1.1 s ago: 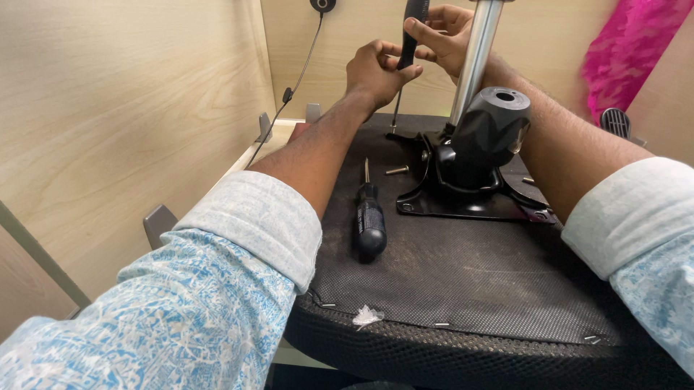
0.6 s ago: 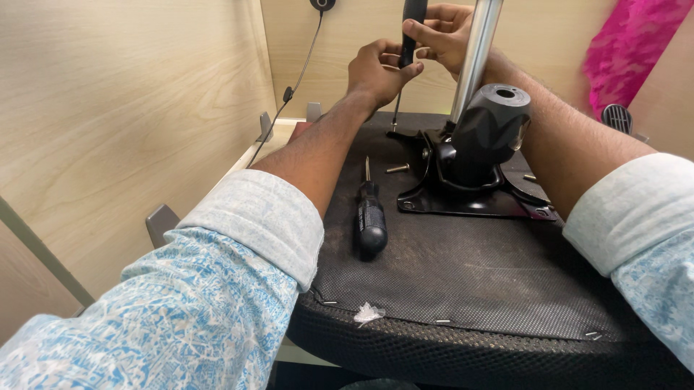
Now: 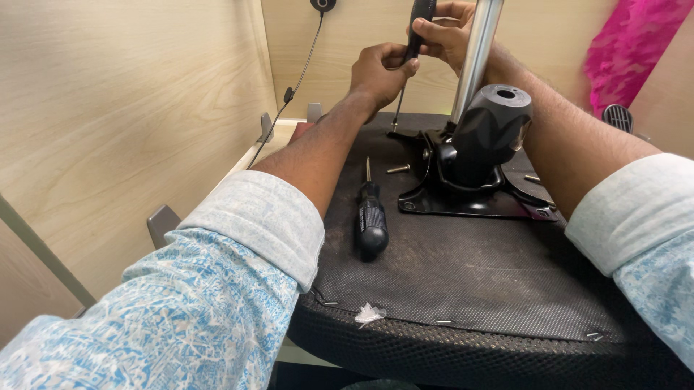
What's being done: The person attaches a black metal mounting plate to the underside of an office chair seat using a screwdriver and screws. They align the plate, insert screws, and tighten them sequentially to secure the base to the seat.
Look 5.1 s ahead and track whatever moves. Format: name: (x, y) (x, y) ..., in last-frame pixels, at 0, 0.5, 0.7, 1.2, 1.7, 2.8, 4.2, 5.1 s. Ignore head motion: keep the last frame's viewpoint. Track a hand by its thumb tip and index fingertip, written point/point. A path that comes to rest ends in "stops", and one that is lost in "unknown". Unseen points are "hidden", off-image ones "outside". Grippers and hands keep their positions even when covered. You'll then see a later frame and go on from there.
black-handled screwdriver: (414, 43) (413, 46) (415, 46) (447, 37) (415, 122) hidden hidden hidden
small silver screw: (394, 128) (396, 126) (395, 127) (394, 128) (396, 127) (395, 114) (404, 114) (403, 117)
left hand: (417, 64)/(410, 56) (422, 66)/(407, 57) (412, 46)/(400, 57) (388, 88)/(390, 96) (397, 127)/(401, 118) (400, 128)/(396, 119) (397, 123)/(387, 115) (399, 126)/(399, 118)
right hand: (420, 23)/(420, 16) (416, 29)/(414, 21) (416, 26)/(413, 24) (444, 17)/(446, 24) (423, 133)/(434, 126) (407, 108)/(402, 105) (412, 115)/(418, 115) (412, 116)/(418, 116)

